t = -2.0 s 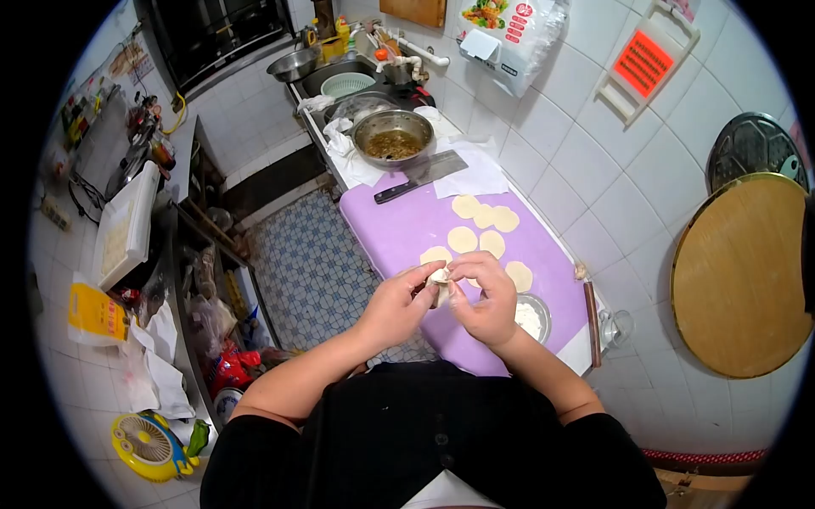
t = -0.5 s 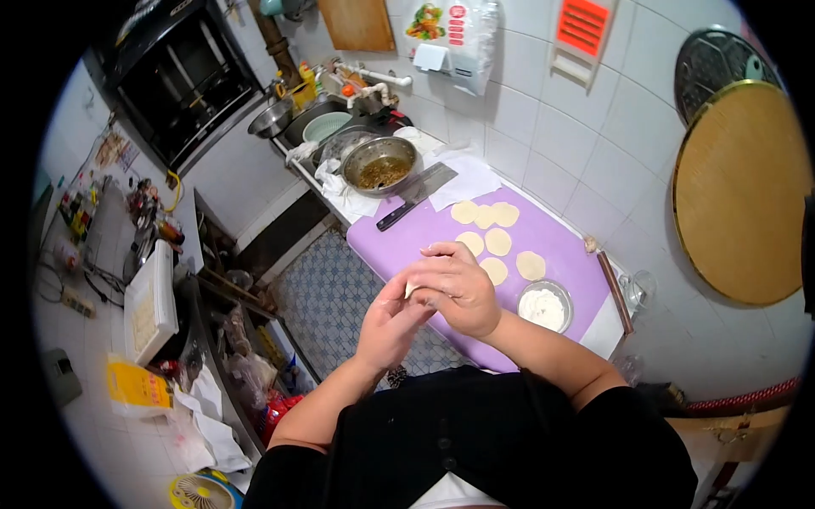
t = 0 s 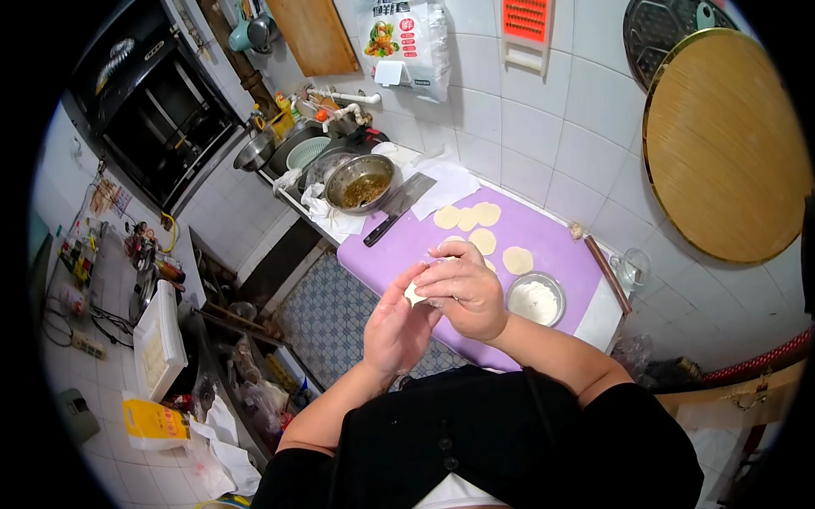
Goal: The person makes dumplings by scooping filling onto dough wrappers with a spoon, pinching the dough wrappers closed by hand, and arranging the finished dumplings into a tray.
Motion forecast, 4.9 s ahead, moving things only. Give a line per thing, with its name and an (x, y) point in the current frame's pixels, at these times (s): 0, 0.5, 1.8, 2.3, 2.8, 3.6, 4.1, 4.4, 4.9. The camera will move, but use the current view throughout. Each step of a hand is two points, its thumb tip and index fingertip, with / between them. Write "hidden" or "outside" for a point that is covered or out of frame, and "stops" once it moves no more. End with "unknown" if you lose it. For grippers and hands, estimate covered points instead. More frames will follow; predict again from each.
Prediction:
folded dumpling: (415, 293) (426, 292) hidden hidden (395, 306) (440, 293) (536, 292) (541, 303) (542, 315)
left hand: (401, 296)/(421, 262) (408, 289)/(430, 257) (378, 274)/(427, 264) (361, 279)/(413, 264) (366, 276)/(407, 255) (421, 278)/(441, 261) (538, 297)/(537, 290) (545, 304)/(538, 299) (541, 313)/(539, 307)
right hand: (425, 298)/(420, 291) (435, 292)/(432, 283) (411, 317)/(406, 311) (400, 322)/(395, 318) (402, 310)/(393, 297) (451, 286)/(443, 277) (586, 306)/(590, 291) (594, 329)/(593, 320) (586, 316)/(581, 311)

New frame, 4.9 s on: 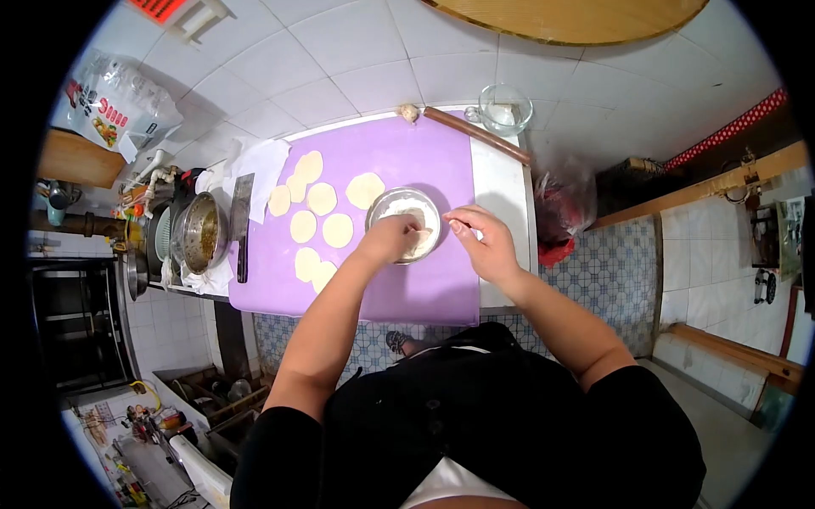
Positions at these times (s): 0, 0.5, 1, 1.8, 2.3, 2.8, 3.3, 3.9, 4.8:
folded dumpling: (422, 235) (384, 248) (221, 345) (206, 478) (193, 481) (198, 473) (195, 474) hidden hidden
left hand: (417, 237)/(414, 228) (370, 253)/(385, 232) (233, 352)/(211, 331) (207, 478)/(201, 473) (194, 480)/(191, 480) (200, 475)/(196, 472) (197, 477)/(194, 474) (175, 464)/(171, 461) (214, 342)/(214, 330)
right hand: (456, 223)/(448, 218) (409, 182)/(358, 191) (214, 299)/(195, 315) (189, 457)/(200, 471) (169, 448)/(172, 454) (168, 444)/(171, 449) (168, 444)/(170, 450) (165, 432)/(168, 437) (297, 267)/(288, 253)

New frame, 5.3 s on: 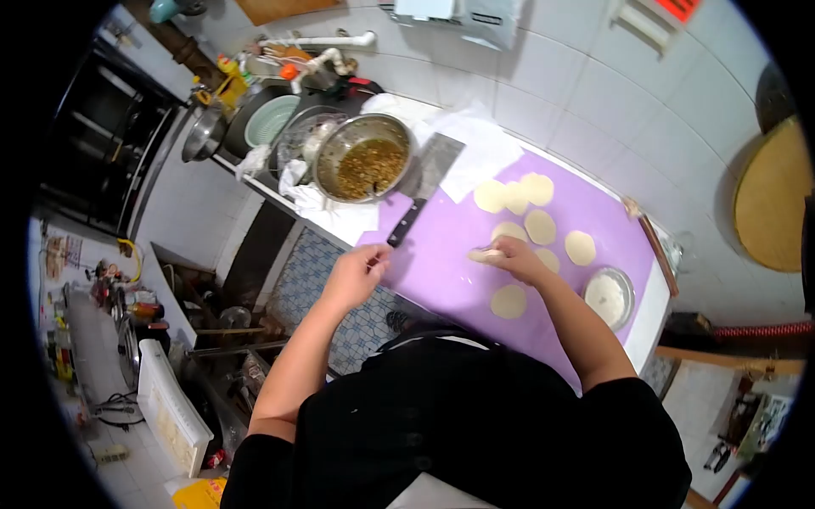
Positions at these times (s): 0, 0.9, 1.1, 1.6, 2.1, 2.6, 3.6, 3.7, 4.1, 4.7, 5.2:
round dough wrapper: (485, 255) (433, 204) (431, 202) (431, 200) (435, 201) (435, 199) (441, 195) (436, 195) (443, 196) (436, 195) (426, 201)
metal spoon: (373, 188) (348, 162) (361, 175) (362, 175) (366, 181) (381, 162) (360, 190) (356, 180) (369, 178) (352, 197) (352, 190)
left hand: (386, 265)/(384, 250) (338, 164)/(338, 162) (353, 169)/(353, 171) (349, 187)/(352, 181) (351, 185)/(354, 182) (373, 157)/(376, 154) (341, 208)/(351, 197) (342, 193)/(349, 183) (352, 189)/(360, 182) (330, 218)/(343, 202) (339, 183)/(342, 184)
right hand: (487, 262)/(488, 255) (447, 191)/(428, 188) (444, 189)/(425, 188) (443, 186)/(424, 188) (446, 187)/(427, 189) (446, 186)/(428, 187) (453, 182)/(437, 183) (449, 181)/(433, 182) (454, 184)/(438, 185) (445, 182)/(429, 182) (434, 188)/(420, 188)

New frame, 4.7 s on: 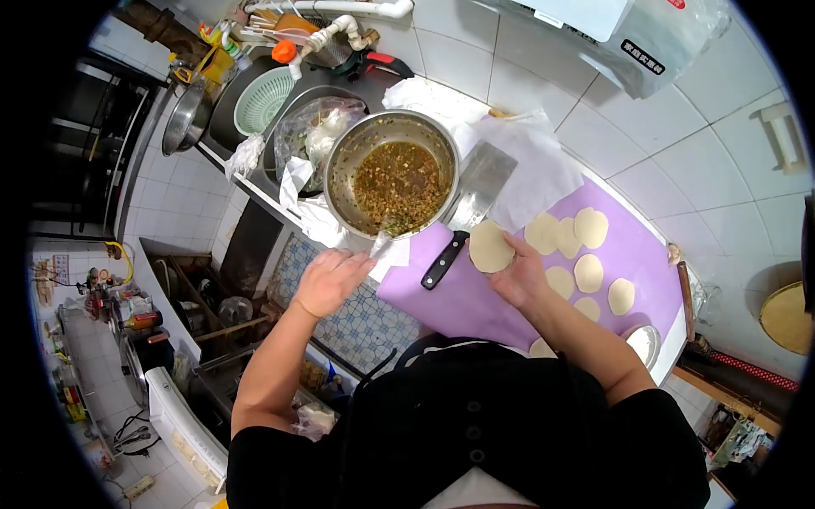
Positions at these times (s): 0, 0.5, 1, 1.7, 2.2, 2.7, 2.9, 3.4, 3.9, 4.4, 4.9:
round dough wrapper: (492, 247) (479, 254) (468, 251) (429, 242) (431, 244) (436, 241) (410, 207) (398, 202) (443, 203) (463, 233) (469, 240)
metal spoon: (382, 239) (380, 227) (372, 225) (383, 232) (408, 250) (414, 257) (373, 221) (368, 213) (353, 217) (375, 218) (375, 218)
left hand: (357, 273)/(374, 256) (367, 227)/(370, 224) (355, 218)/(361, 218) (357, 237)/(364, 235) (389, 278)/(393, 267) (398, 293)/(404, 281) (355, 268)/(356, 253) (325, 236)/(333, 229) (340, 225)/(341, 217) (409, 270)/(405, 257) (411, 244)/(406, 239)
right hand: (505, 233)/(483, 226) (491, 240)/(470, 233) (484, 236)/(462, 230) (447, 214)/(423, 214) (453, 217)/(424, 219) (465, 217)/(428, 218) (444, 180)/(406, 178) (440, 174)/(395, 175) (485, 183)/(444, 178) (500, 213)/(463, 210) (504, 219)/(467, 217)

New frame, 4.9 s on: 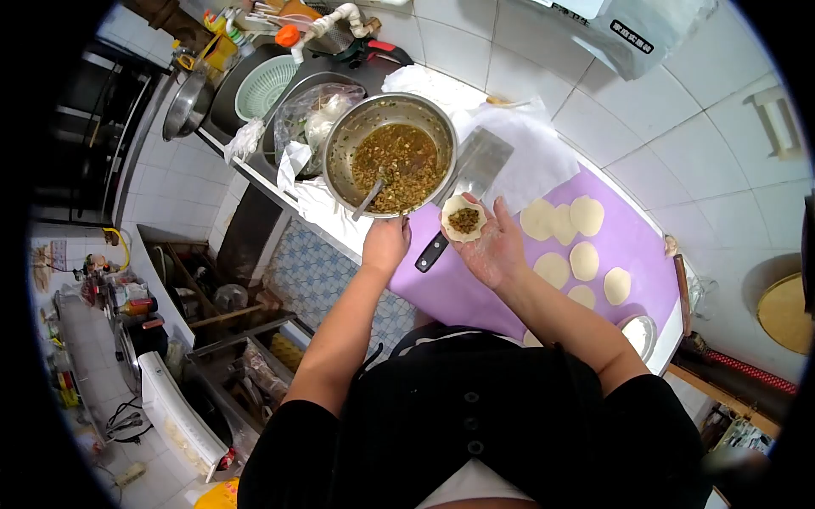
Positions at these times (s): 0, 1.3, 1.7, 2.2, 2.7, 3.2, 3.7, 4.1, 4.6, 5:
round dough wrapper: (463, 219) (440, 275) (412, 354) (385, 451) outside outside (580, 499) (589, 503) (593, 503) outside
left hand: (407, 226)/(401, 221) (419, 287)/(418, 279) (397, 384)/(411, 390) (365, 462)/(352, 450) outside/(398, 498) outside/(529, 503) (584, 499)/(584, 488) (594, 503)/(594, 487) (599, 502)/(607, 486) outside/(605, 497)
right hand: (499, 198)/(462, 196) (479, 242)/(436, 242) (456, 317)/(401, 320) (378, 459)/(362, 431) outside (552, 508)/(556, 497) (597, 492)/(600, 487) (609, 493)/(615, 492) (609, 494)/(612, 494) (606, 502)/(614, 500)

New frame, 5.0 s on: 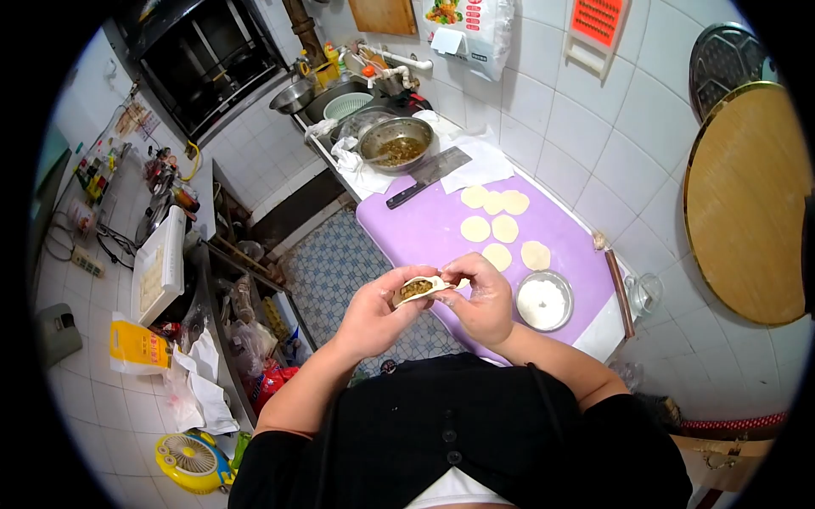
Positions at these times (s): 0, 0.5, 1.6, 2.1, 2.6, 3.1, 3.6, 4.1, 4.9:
round dough wrapper: (419, 289) (419, 291) (425, 283) (421, 285) (424, 285) (429, 309) (406, 292) (410, 285) (437, 287)
left hand: (424, 302)/(432, 272) (418, 305)/(432, 276) (422, 297)/(424, 262) (416, 292)/(426, 265) (436, 305)/(438, 259) (432, 306)/(446, 288) (419, 302)/(426, 265) (392, 282)/(421, 256) (420, 271)/(448, 244)
right hand: (436, 290)/(442, 280) (433, 295)/(438, 284) (431, 285)/(431, 271) (427, 293)/(423, 280) (425, 295)/(424, 284) (420, 294)/(417, 287) (413, 297)/(407, 285) (419, 292)/(417, 284) (450, 280)/(453, 270)

